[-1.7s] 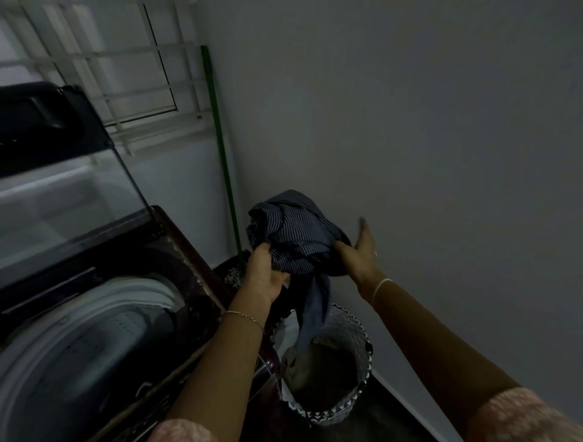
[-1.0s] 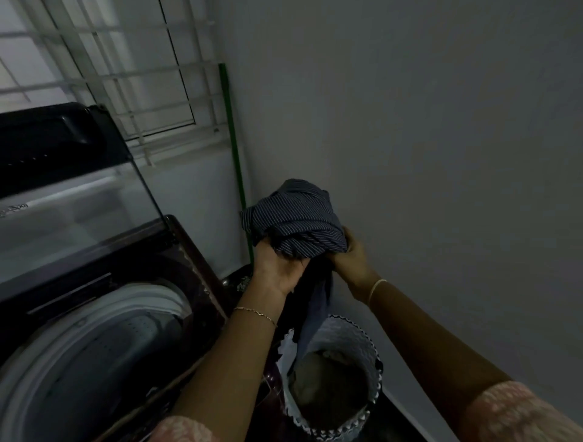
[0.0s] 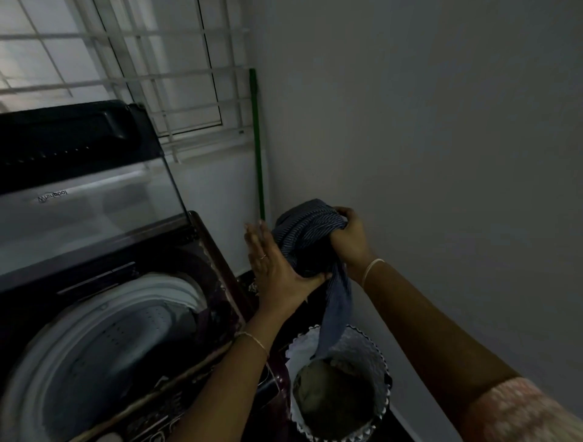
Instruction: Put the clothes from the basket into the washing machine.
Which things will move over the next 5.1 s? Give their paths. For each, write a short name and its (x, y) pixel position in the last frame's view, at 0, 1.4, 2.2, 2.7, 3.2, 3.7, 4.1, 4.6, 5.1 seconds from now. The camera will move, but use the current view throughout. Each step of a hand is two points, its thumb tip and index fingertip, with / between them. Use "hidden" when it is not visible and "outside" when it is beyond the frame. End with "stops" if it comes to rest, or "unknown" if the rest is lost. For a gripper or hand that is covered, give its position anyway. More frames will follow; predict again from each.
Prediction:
navy pinstriped shirt: (312, 239) (321, 235) (341, 240) (324, 231) (289, 235) (181, 257) (72, 293) (83, 331) (141, 354)
left hand: (335, 272)/(262, 222) (297, 226)/(312, 229) (321, 233)/(323, 245) (306, 230)/(310, 231) (271, 243)/(275, 240) (141, 268)/(164, 263) outside/(50, 289) (46, 345)/(71, 342) (111, 358)/(112, 362)
right hand: (324, 222)/(330, 211) (359, 253)/(333, 255) (374, 241)/(339, 241) (352, 237)/(339, 235) (334, 213)/(294, 226) (222, 226)/(192, 241) (116, 260)/(83, 275) (101, 306)/(96, 317) (175, 321)/(157, 320)

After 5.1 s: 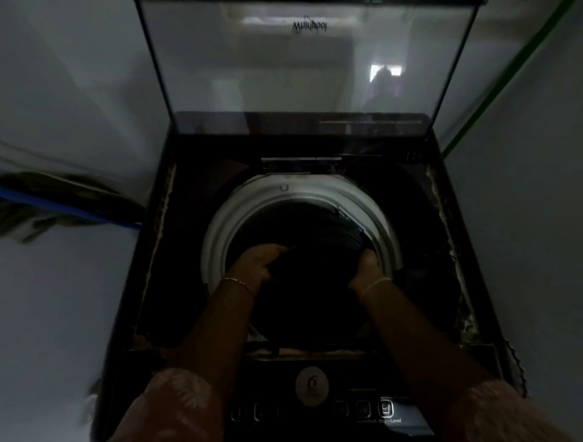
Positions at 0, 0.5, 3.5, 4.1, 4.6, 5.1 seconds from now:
navy pinstriped shirt: (317, 264) (317, 280) hidden hidden hidden hidden
beige garment: hidden hidden (412, 368) (447, 368) (510, 379) outside
left hand: (290, 253)/(295, 261) (301, 269)/(293, 260) (420, 358)/(411, 359) (466, 369)/(463, 361) (548, 397)/(521, 377) outside
right hand: (355, 247)/(339, 237) (349, 243)/(331, 240) (432, 370)/(433, 364) (476, 360)/(467, 355) outside/(579, 385) outside

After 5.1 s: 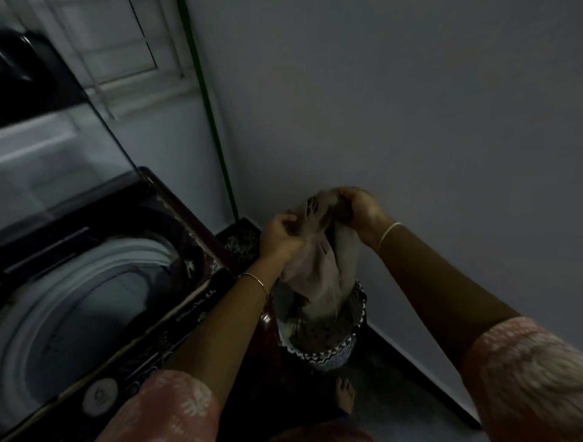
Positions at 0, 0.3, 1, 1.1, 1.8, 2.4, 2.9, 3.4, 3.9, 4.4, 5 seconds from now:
beige garment: (321, 255) (332, 230) (332, 170) (318, 164) (304, 120) (287, 132) (281, 132) (259, 141) (252, 123) (278, 114) (264, 133)
left hand: (307, 240)/(295, 223) (320, 220)/(288, 172) (318, 107)/(304, 99) (302, 88)/(287, 89) (281, 53)/(299, 67) (245, 95)/(224, 123) (306, 61)/(270, 113) (232, 124)/(257, 128) (210, 110)/(234, 100) (223, 104)/(249, 112) (213, 142)/(244, 128)
right hand: (340, 193)/(335, 196) (352, 130)/(340, 136) (340, 52)/(332, 57) (333, 75)/(338, 73) (291, 152)/(326, 108) (309, 128)/(309, 116) (296, 114)/(287, 105) (258, 135)/(238, 109) (297, 88)/(274, 105) (333, 94)/(290, 97) (312, 104)/(271, 114)

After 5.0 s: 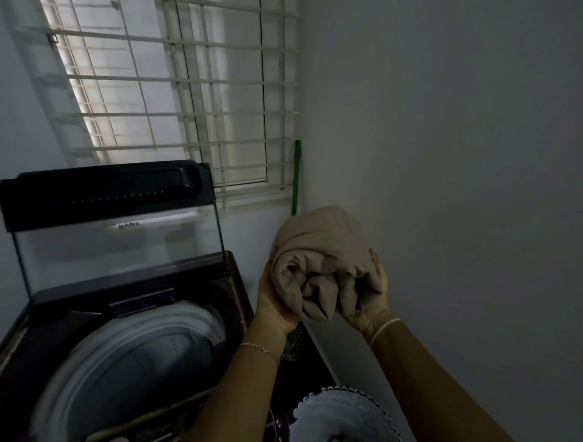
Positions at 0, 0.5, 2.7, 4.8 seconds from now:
beige garment: (323, 262) (280, 291) (157, 389) hidden
left hand: (282, 259)/(307, 259) (230, 286)/(261, 281) (119, 365)/(128, 362) (331, 440)/outside
right hand: (368, 249)/(334, 247) (324, 278)/(295, 278) (155, 362)/(146, 368) unknown

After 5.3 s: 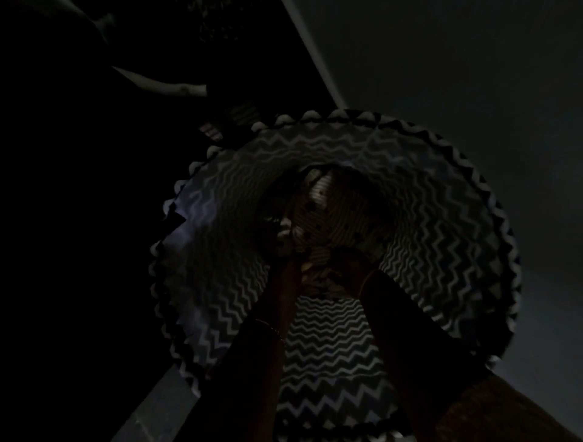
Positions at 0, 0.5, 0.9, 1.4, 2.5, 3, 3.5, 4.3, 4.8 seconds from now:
pink striped floral garment: (333, 244) (326, 250) (345, 355) hidden hidden hidden hidden hidden hidden

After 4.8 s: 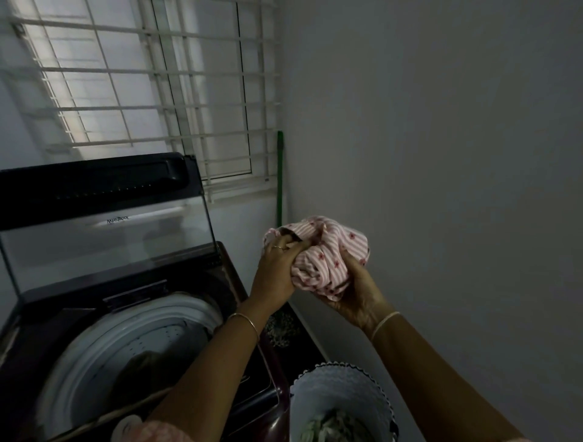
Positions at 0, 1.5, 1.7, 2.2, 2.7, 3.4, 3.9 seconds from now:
pink striped floral garment: (321, 255) (196, 292) (147, 297) (131, 347) (154, 388) (167, 410) hidden
left hand: (307, 265)/(309, 241) (197, 312)/(186, 289) (116, 298)/(134, 302) (109, 329)/(128, 334) (135, 376)/(144, 371) (134, 344)/(140, 344) (197, 277)/(208, 277)
right hand: (338, 248)/(314, 252) (228, 289)/(213, 292) (187, 294)/(170, 297) (163, 346)/(154, 346) (170, 381)/(183, 371) (158, 349)/(161, 350) (225, 277)/(218, 272)

